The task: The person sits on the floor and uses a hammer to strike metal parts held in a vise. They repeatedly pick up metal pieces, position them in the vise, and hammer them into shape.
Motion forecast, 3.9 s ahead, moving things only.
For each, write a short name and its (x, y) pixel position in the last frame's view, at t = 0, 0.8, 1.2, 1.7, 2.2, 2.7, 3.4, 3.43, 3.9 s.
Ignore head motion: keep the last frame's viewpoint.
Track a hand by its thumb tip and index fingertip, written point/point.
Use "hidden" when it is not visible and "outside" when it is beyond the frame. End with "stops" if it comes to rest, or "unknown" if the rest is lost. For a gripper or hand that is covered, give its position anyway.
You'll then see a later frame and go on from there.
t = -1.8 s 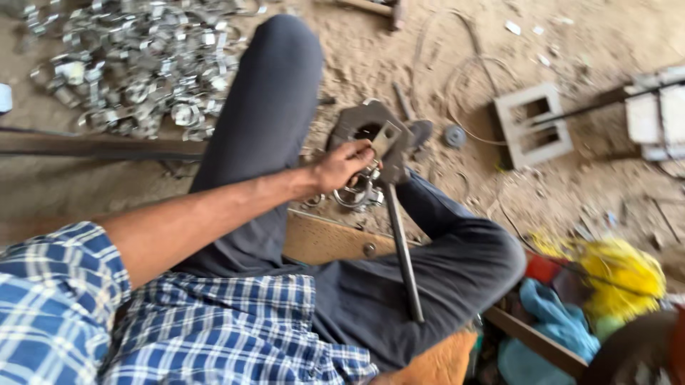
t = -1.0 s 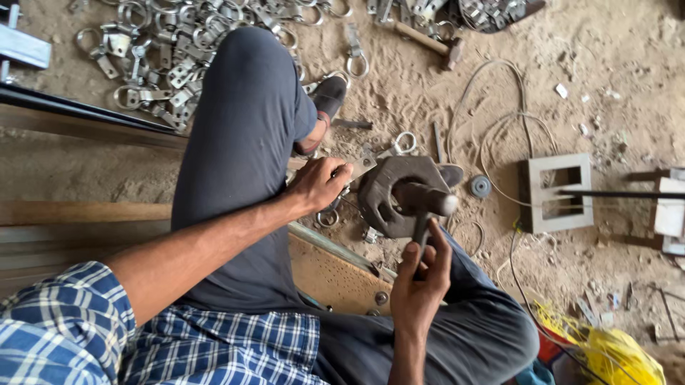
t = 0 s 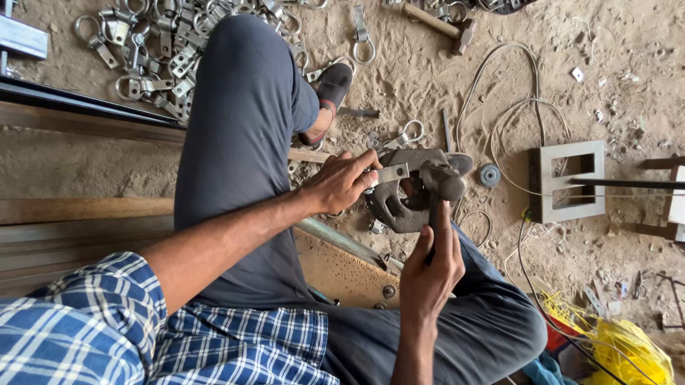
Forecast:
steel-handled hammer: (438, 211) (429, 220) (429, 201) (451, 250) (453, 248) (475, 233) (473, 224) stops
left hand: (377, 176)/(374, 169) (374, 168)/(371, 159) (373, 165)/(371, 159) (375, 186)/(364, 157) (375, 168)/(372, 175) (380, 182)/(363, 190) (380, 186)/(362, 192) (381, 187)/(361, 193) (376, 180)/(358, 186)
right hand: (429, 225)/(445, 199) (428, 222)/(452, 197) (423, 215)/(443, 192) (440, 257)/(466, 234) (439, 255)/(461, 233) (451, 242)/(471, 223) (454, 231)/(488, 209) (452, 232)/(486, 210) (449, 232)/(482, 208)

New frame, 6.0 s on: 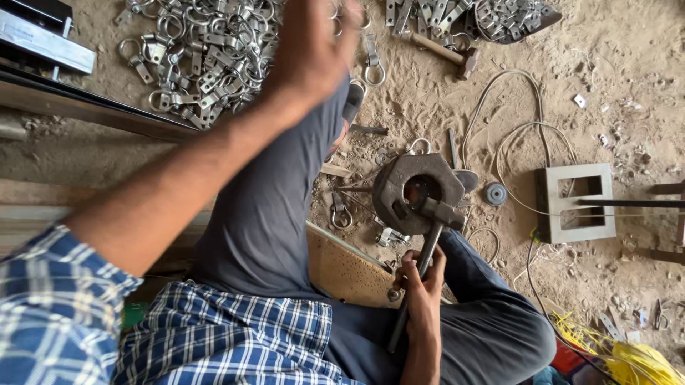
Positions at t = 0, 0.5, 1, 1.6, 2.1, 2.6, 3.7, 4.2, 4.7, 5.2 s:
steel-handled hammer: (426, 253) (423, 252) (421, 253) (416, 255) (414, 256) (411, 254) (554, 256) (489, 192) (476, 188) (445, 178)
right hand: (408, 257)/(428, 239) (407, 270)/(419, 236) (408, 273)/(425, 236) (407, 279)/(422, 236) (404, 281)/(415, 238) (402, 273)/(412, 235) (502, 260)/(510, 239) (450, 173)/(458, 172) (439, 181)/(447, 172) (417, 188)/(432, 170)

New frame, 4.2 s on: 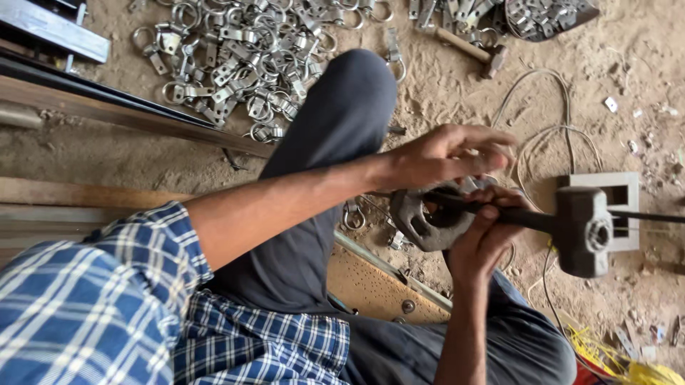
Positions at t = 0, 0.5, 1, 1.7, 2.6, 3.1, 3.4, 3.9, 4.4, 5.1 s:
steel-handled hammer: (530, 220) (510, 209) (477, 196) (444, 206) (443, 207) (447, 209) stops
left hand: (492, 167)/(511, 145) (492, 249)/(526, 164) (480, 233)/(488, 157) (437, 246)/(459, 185) (411, 248)/(419, 160) (413, 234)/(421, 154) (402, 218)/(412, 175) (412, 222)/(422, 174) (416, 225)/(426, 176) (416, 225)/(415, 169)
right hand: (495, 205)/(502, 203) (474, 204)/(483, 194) (447, 208)/(465, 189) (479, 262)/(497, 243) (427, 216)/(458, 202) (444, 245)/(505, 211) (424, 259)/(475, 218) (445, 252)/(471, 221) (495, 233)/(533, 213) (444, 219)/(466, 202)

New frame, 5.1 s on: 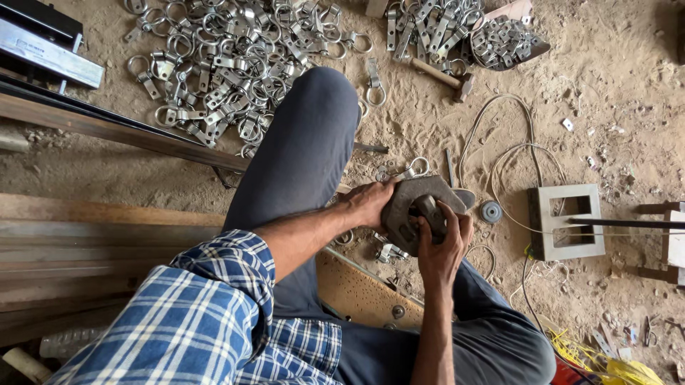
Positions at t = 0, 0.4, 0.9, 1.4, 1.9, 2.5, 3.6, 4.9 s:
steel-handled hammer: (428, 216) (422, 215) (481, 254) (485, 296) (384, 269) (328, 275) (334, 270) hidden
left hand: (397, 231)/(394, 180) (396, 228)/(393, 180) (376, 209)/(380, 171) (368, 178)/(387, 155) (388, 186)/(401, 167) (393, 184)/(394, 175) (409, 201)/(397, 161) (354, 147)/(348, 156)
right hand: (421, 220)/(439, 204) (414, 226)/(432, 207) (505, 271)/(559, 276) (559, 330)/(561, 313) (429, 285)/(429, 277) (338, 285)/(353, 265) (329, 300)/(332, 270) (264, 336)/(274, 267)

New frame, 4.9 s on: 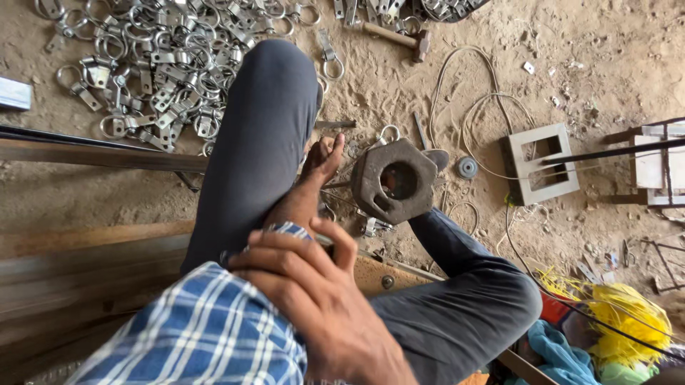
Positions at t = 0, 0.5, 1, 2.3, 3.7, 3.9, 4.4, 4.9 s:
steel-handled hammer: hidden (325, 279) (325, 279) hidden (342, 260) (344, 268) (488, 298) (487, 269)
long-tab metal ring clamp: hidden hidden hidden hidden (387, 129) (390, 145) (399, 155) (427, 157)
left hand: (325, 129)/(321, 140) (410, 131)/(408, 125) (435, 193)/(436, 187) (364, 102)/(364, 103) (393, 145)/(381, 125) (394, 154)/(383, 136) (384, 143)/(399, 163) (422, 176)/(416, 152)
right hand: (257, 358)/(252, 283) (387, 269)/(383, 243) (525, 197)/(529, 194) outside (346, 255)/(369, 237) (347, 260)/(366, 242) (516, 278)/(494, 250) (494, 255)/(480, 246)

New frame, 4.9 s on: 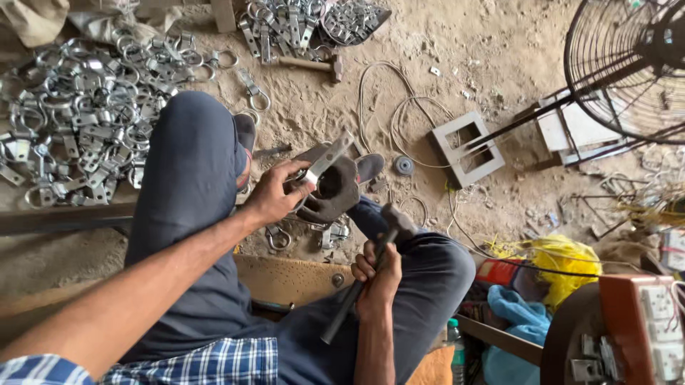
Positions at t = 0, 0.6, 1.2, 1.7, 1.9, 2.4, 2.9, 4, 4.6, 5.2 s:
steel-handled hammer: (375, 257) (356, 241) (348, 190) (325, 194) (345, 181) (330, 206) (339, 204) (330, 203) (347, 188) (334, 196)
long-tab metal ring clamp: (316, 171) (319, 186) (319, 188) (312, 191) (320, 190) (311, 195) (322, 188) (317, 187) stops
left hand: (313, 189)/(308, 169) (317, 206)/(305, 169) (325, 225)/(300, 161) (323, 223)/(296, 162) (324, 225)/(300, 163) (324, 225)/(299, 165) (322, 204)/(302, 175) (318, 200)/(303, 178) (314, 202)/(307, 172) (310, 203)/(303, 172)
right hand: (391, 244)/(380, 239) (364, 241)/(366, 220) (351, 207)/(362, 182) (340, 206)/(346, 179) (360, 202)/(374, 176) (345, 216)/(350, 189) (347, 220)/(358, 190) (340, 222)/(348, 194) (358, 213)/(377, 187) (347, 213)/(358, 189)

